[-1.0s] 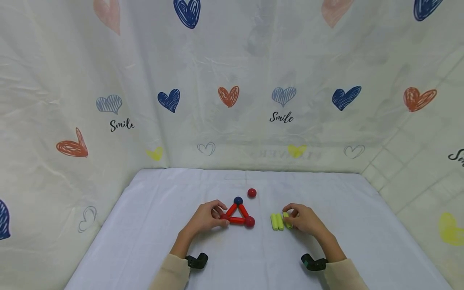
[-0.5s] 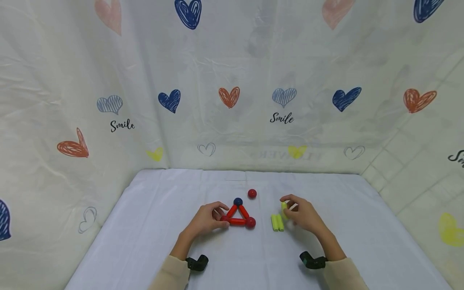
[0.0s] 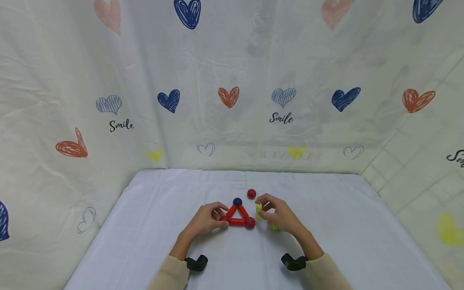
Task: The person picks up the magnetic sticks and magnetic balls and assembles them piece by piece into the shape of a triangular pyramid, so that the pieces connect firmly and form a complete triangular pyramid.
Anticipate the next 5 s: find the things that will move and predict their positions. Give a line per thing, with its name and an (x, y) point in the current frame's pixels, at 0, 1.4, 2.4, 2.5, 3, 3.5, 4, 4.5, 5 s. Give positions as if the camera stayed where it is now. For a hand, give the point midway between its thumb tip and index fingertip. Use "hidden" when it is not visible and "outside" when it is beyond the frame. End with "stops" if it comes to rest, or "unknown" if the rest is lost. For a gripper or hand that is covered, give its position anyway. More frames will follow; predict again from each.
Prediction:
red magnetic triangle base with corner balls: (237, 216) hidden (235, 217) (235, 218) (233, 221) (232, 220) (233, 223) (234, 225) (235, 226)
lime green magnetic stick: (259, 211) (251, 214) (248, 218) (247, 220) (239, 228) (236, 227) (234, 231) (234, 234) (234, 235)
lime green magnetic stick: (279, 227) hidden (279, 222) (279, 222) (286, 219) (286, 216) (272, 209) (259, 211) (252, 215)
right hand: (263, 209) (257, 213) (285, 218) (285, 218) (291, 216) (290, 214) (277, 206) (264, 210) (257, 214)

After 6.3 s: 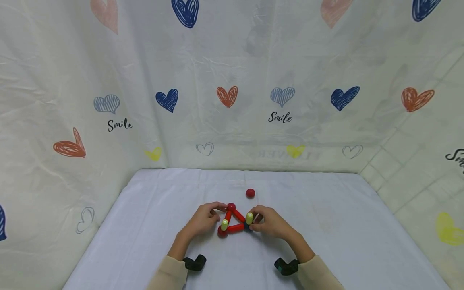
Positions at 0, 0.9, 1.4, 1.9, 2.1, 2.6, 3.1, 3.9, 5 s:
lime green magnetic stick: hidden (273, 223) (271, 222) (261, 212) (255, 209) (245, 202) (239, 200) stops
left hand: (228, 214) (234, 221) stops
right hand: (254, 225) (277, 216) (274, 221) (266, 211) (260, 209) (249, 201) (244, 200) (253, 207) (251, 223)

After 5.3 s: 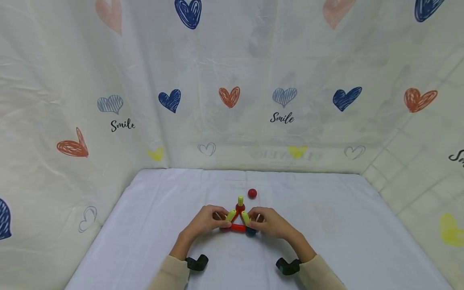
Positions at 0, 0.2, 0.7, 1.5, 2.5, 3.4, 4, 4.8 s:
lime green magnetic stick: (231, 216) (231, 216) (231, 216) (227, 211) (227, 208) (233, 204) (236, 201) (239, 199)
lime green magnetic stick: (246, 217) (246, 218) (246, 217) (238, 221) (231, 222) (230, 217) (230, 212) (231, 209)
lime green magnetic stick: (241, 201) (241, 201) (241, 200) (243, 205) (239, 210) (243, 212) stops
left hand: (237, 222) (237, 222) (237, 222) (230, 216) (228, 210) (230, 219) (235, 218) (235, 216)
right hand: (253, 223) (253, 223) (253, 223) (247, 207) (245, 214) (254, 208) (259, 193) (257, 195)

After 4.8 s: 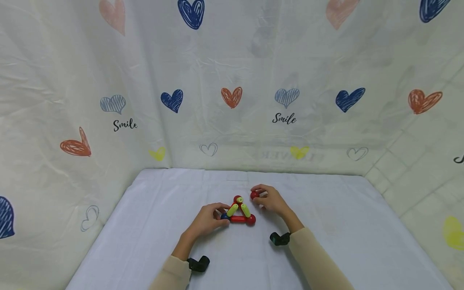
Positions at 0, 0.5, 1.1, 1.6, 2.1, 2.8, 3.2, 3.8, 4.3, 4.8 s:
red magnetic ball: (254, 195) (248, 193) (242, 197) stops
right hand: (258, 196) (251, 193) (245, 199) (244, 200) (243, 201) (244, 203) (245, 202) (245, 202) (254, 215) (255, 218)

